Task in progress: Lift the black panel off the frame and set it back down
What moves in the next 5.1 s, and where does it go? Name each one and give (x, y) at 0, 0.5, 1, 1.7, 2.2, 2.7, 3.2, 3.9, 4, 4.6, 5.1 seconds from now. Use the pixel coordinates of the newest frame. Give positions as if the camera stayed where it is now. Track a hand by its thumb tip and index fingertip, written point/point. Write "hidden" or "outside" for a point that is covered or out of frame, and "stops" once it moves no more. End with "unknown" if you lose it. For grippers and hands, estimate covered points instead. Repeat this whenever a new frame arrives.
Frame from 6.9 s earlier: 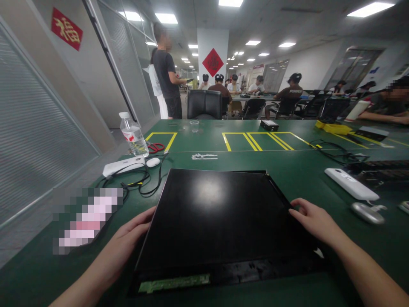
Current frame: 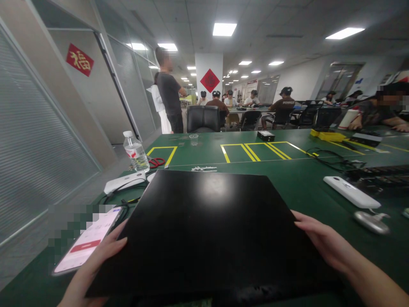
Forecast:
black display panel: (210, 229) (201, 224) (206, 225) (217, 228) (221, 228) stops
right hand: (293, 222)/(280, 212) (291, 215)/(284, 207) (293, 213)/(291, 209) (296, 210)/(297, 212) (298, 210)/(299, 214) (296, 212)/(298, 215) (292, 216)/(296, 221) (291, 218)/(292, 221) stops

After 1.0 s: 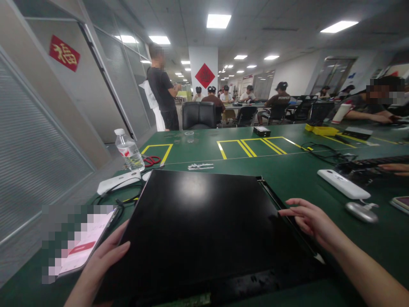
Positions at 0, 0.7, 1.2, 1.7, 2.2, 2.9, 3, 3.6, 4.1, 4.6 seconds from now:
black display panel: (203, 223) (214, 224) (217, 225) (218, 225) (219, 225) (219, 226) (219, 226) (219, 225) (219, 225) (221, 228)
left hand: (134, 234)/(137, 216) (150, 237)/(148, 217) (155, 237)/(153, 220) (159, 239)/(155, 219) (159, 239)/(155, 219) (160, 239)/(156, 219) (160, 239)/(157, 219) (161, 241)/(157, 220) (154, 233)/(155, 218) (155, 240)/(158, 221)
right hand: (289, 207)/(287, 203) (291, 204)/(293, 206) (293, 204)/(294, 208) (292, 205)/(294, 209) (288, 210)/(291, 214) (287, 212)/(287, 215) stops

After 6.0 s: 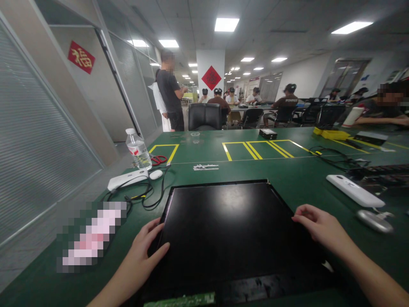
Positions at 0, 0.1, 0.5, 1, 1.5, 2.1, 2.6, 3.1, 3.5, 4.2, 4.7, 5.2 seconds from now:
left hand: (164, 240)/(167, 225) (164, 243)/(167, 226) (162, 265)/(174, 234) (150, 285)/(176, 259) (160, 263)/(174, 241) (158, 240)/(153, 241) (156, 240)/(154, 245) (157, 232)/(150, 245) (155, 228)/(144, 238) (160, 231)/(146, 234) (162, 232)/(151, 219) (160, 227)/(160, 216)

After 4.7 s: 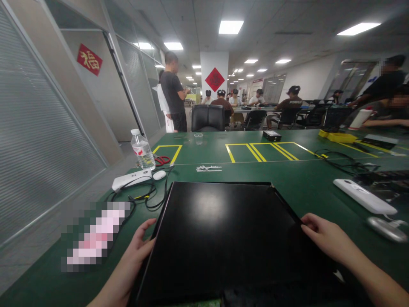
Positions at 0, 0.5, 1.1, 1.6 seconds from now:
left hand: (167, 235)/(155, 221) (165, 230)/(164, 218) (165, 231)/(166, 222) (160, 228)/(165, 220)

